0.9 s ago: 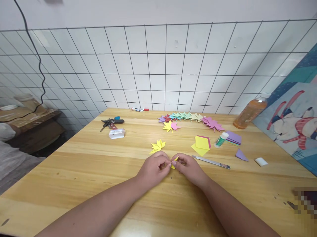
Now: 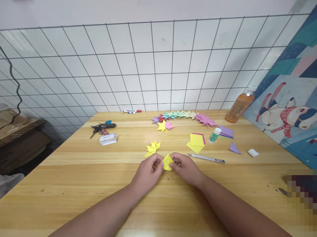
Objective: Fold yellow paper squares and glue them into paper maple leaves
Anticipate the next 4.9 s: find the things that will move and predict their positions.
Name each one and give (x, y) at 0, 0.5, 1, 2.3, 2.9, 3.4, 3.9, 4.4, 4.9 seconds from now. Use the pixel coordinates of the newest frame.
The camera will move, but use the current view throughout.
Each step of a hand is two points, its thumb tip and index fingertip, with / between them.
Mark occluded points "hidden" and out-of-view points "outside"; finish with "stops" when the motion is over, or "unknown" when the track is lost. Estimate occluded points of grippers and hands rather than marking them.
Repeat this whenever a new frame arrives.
small folded yellow paper: (168, 163) (163, 158) stops
left hand: (163, 164)/(164, 165) (164, 158)/(164, 159) (165, 158)/(162, 157) (170, 166)/(167, 162) (168, 165)/(167, 160) (167, 162)/(168, 158) (169, 163)/(164, 159) (169, 164)/(166, 166) (168, 163)/(163, 167)

